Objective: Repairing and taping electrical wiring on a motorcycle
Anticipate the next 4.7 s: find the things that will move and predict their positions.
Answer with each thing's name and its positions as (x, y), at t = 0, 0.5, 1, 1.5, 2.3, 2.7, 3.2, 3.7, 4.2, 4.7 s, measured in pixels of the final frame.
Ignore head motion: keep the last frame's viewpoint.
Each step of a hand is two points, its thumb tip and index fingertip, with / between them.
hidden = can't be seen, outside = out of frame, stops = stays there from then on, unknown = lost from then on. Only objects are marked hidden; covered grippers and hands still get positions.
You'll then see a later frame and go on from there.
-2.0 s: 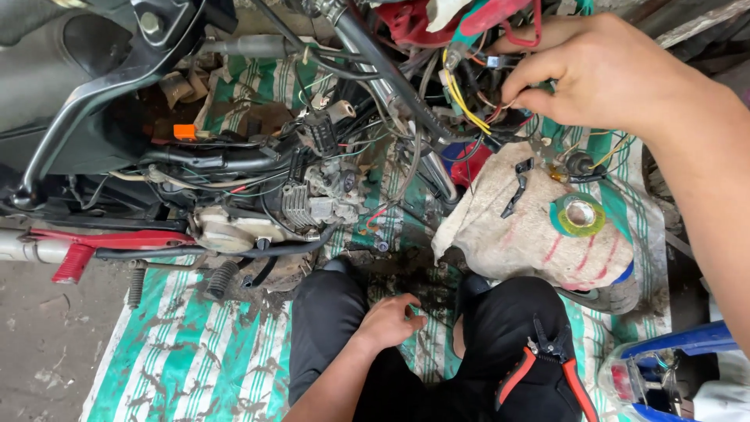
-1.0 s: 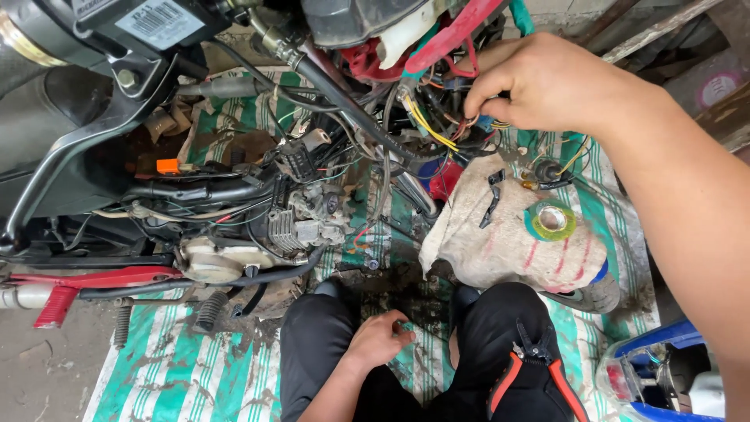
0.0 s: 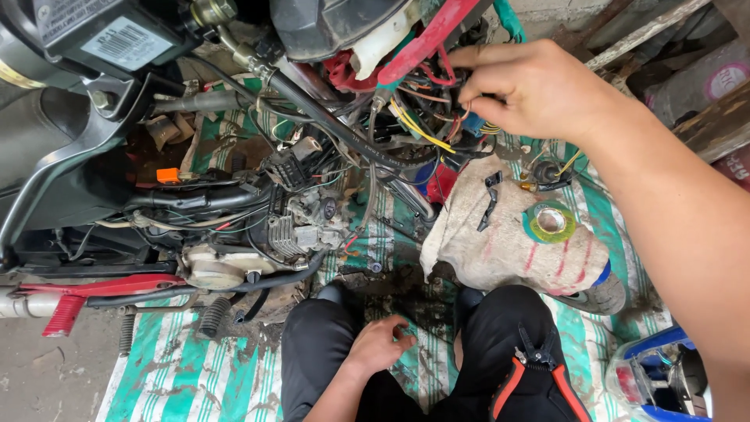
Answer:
multicolored wiring harness with connectors: (451, 117) (457, 114) (481, 114) (552, 101) (452, 119) (457, 110) (441, 113) (442, 113) (446, 110) (456, 103)
left hand: (414, 338)/(411, 325) (420, 339)/(416, 328) (406, 322)/(411, 314) (411, 341)/(416, 329) (446, 288)/(439, 274) (461, 124)/(455, 126) (399, 141)/(409, 132) (427, 127)/(443, 76) (424, 134)/(424, 109) (429, 141)/(430, 115)
right hand: (472, 103)/(467, 103) (476, 91)/(468, 93) (495, 98)/(496, 92) (549, 78)/(545, 76) (522, 126)/(521, 114) (473, 130)/(523, 81) (475, 135)/(515, 89) (470, 191)/(451, 121) (465, 185)/(444, 119) (480, 185)/(445, 112)

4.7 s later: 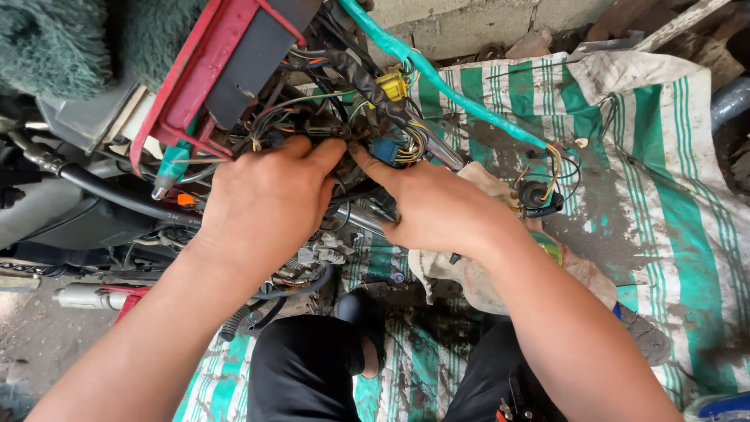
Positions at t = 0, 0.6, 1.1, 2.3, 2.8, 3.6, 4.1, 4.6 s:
multicolored wiring harness with connectors: (354, 138) (345, 149) (334, 149) (359, 146) (361, 143) (344, 160) (319, 179) (308, 191)
left hand: (328, 181)/(326, 154) (319, 187)/(325, 172) (410, 334)/(392, 286) (359, 149)/(337, 163) (365, 135)/(332, 131) (344, 143)/(320, 134) (310, 152)/(291, 150) (272, 181)/(256, 186)
right hand: (384, 227)/(354, 146) (396, 248)/(388, 209) (406, 155)/(409, 146) (399, 162)/(412, 165) (411, 118)/(398, 103) (420, 150)/(389, 149) (383, 172)/(367, 150) (392, 180)/(372, 162)

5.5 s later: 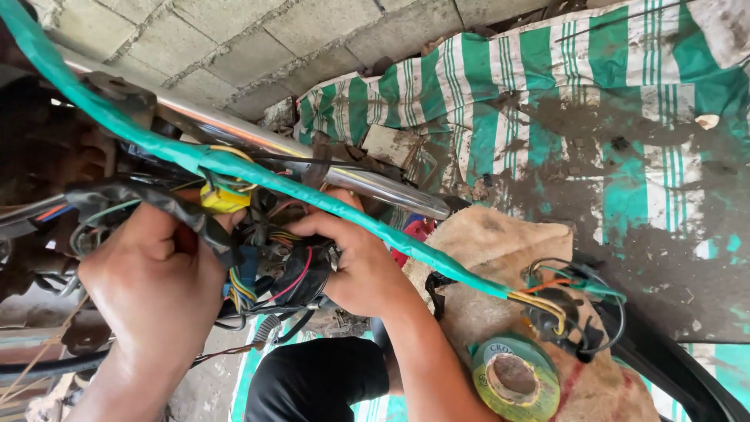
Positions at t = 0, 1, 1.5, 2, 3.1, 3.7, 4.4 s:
black electrical tape strip: (436, 290) (436, 290) (436, 290) (436, 290) (436, 290) (434, 381) hidden
multicolored wiring harness with connectors: (246, 252) (247, 246) (254, 246) (278, 216) (194, 296) stops
left hand: (221, 207)/(196, 234) (216, 233)/(191, 198) (223, 236)/(197, 225) outside outside outside/(408, 419) (381, 400)/(387, 413)
right hand: (306, 264)/(286, 234) (355, 253)/(309, 237) (350, 248)/(327, 211) (369, 227)/(358, 193) (431, 329)/(437, 292) (430, 379)/(433, 371) outside/(388, 398)

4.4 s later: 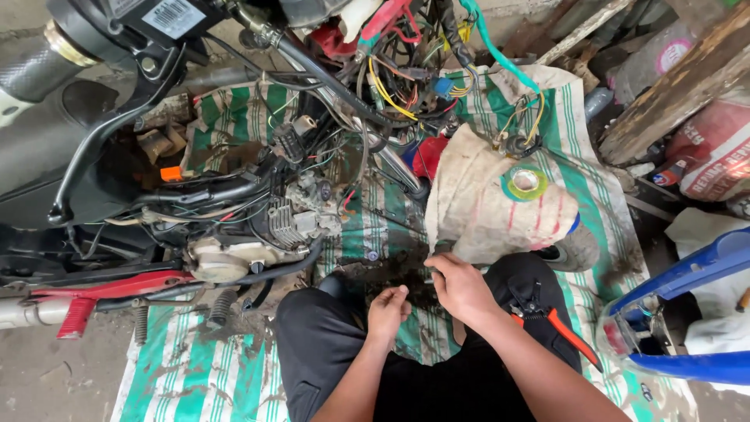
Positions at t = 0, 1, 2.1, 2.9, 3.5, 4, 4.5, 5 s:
gray cable with red and black leads: (362, 164) (362, 164) hidden hidden (369, 163) (357, 150) (344, 138) (345, 146)
multicolored wiring harness with connectors: (416, 89) (416, 89) (416, 89) (416, 89) (416, 89) (404, 94) (405, 92) (398, 90)
left hand: (405, 286)/(409, 298) (348, 211)/(329, 189) outside (349, 348)/(358, 340) (363, 180)/(352, 163) (360, 156)/(364, 152) (348, 142)/(345, 137) (347, 151)/(341, 144)
right hand: (434, 274)/(426, 264) (469, 219)/(458, 210) outside (404, 322)/(391, 316) (485, 183)/(473, 172) (402, 94)/(404, 69) (401, 67)/(410, 66) (404, 86)/(392, 75)

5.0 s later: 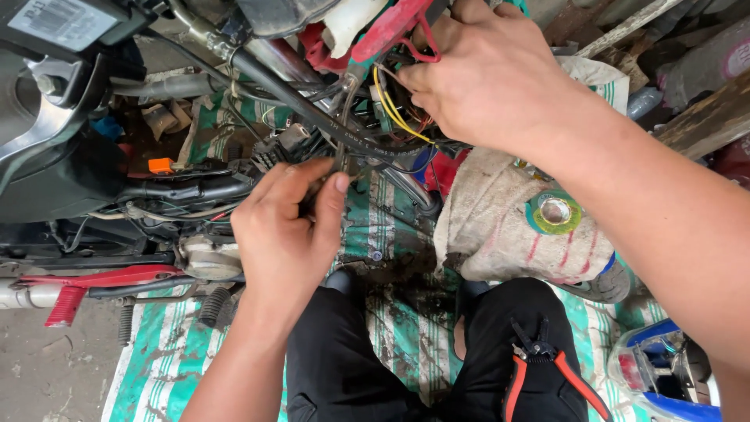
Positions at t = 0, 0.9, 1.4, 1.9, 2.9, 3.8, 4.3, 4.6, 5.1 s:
gray cable with red and black leads: (341, 162) (340, 193) (353, 204) (368, 198) (382, 218) (392, 219) (397, 220) (390, 218) (391, 217)
multicolored wiring harness with connectors: (410, 96) (423, 90) (431, 90) (426, 104) stops
left hand: (339, 177)/(333, 166) (327, 220)/(322, 188) (332, 237)/(335, 193) (361, 236)/(364, 195) (369, 240)/(379, 207) (381, 252)/(373, 221) (384, 254)/(371, 224) (380, 249)/(366, 217) (368, 232)/(365, 210)
right hand: (419, 92)/(406, 76) (432, 102)/(429, 94) (439, 84)/(436, 74) (461, 104)/(449, 106) (391, 230)/(385, 233) (395, 228)/(391, 233) (403, 227)/(399, 234) (398, 229)/(399, 233) (393, 230)/(397, 237)

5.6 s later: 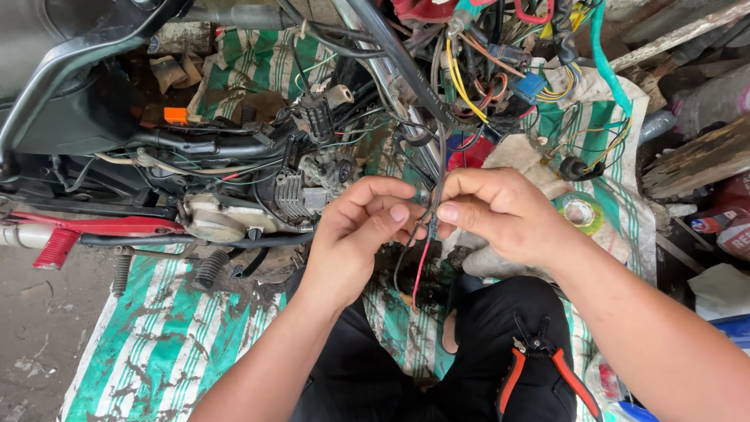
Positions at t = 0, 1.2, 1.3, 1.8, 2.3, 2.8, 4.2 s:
gray cable with red and black leads: (437, 199) (444, 196) (443, 196) (442, 195) (441, 189) (446, 187) (444, 183)
left hand: (409, 214)/(412, 191) (413, 218)/(416, 194) (412, 216)/(417, 194) (427, 222)/(419, 191) (403, 208)/(407, 180) (402, 206)/(396, 178) (407, 198)/(411, 170)
right hand: (438, 213)/(439, 222) (447, 212)/(449, 218) (447, 210)/(449, 218) (442, 206)/(448, 220) (431, 197)/(425, 207) (432, 204)/(427, 209) (432, 209)/(426, 209)

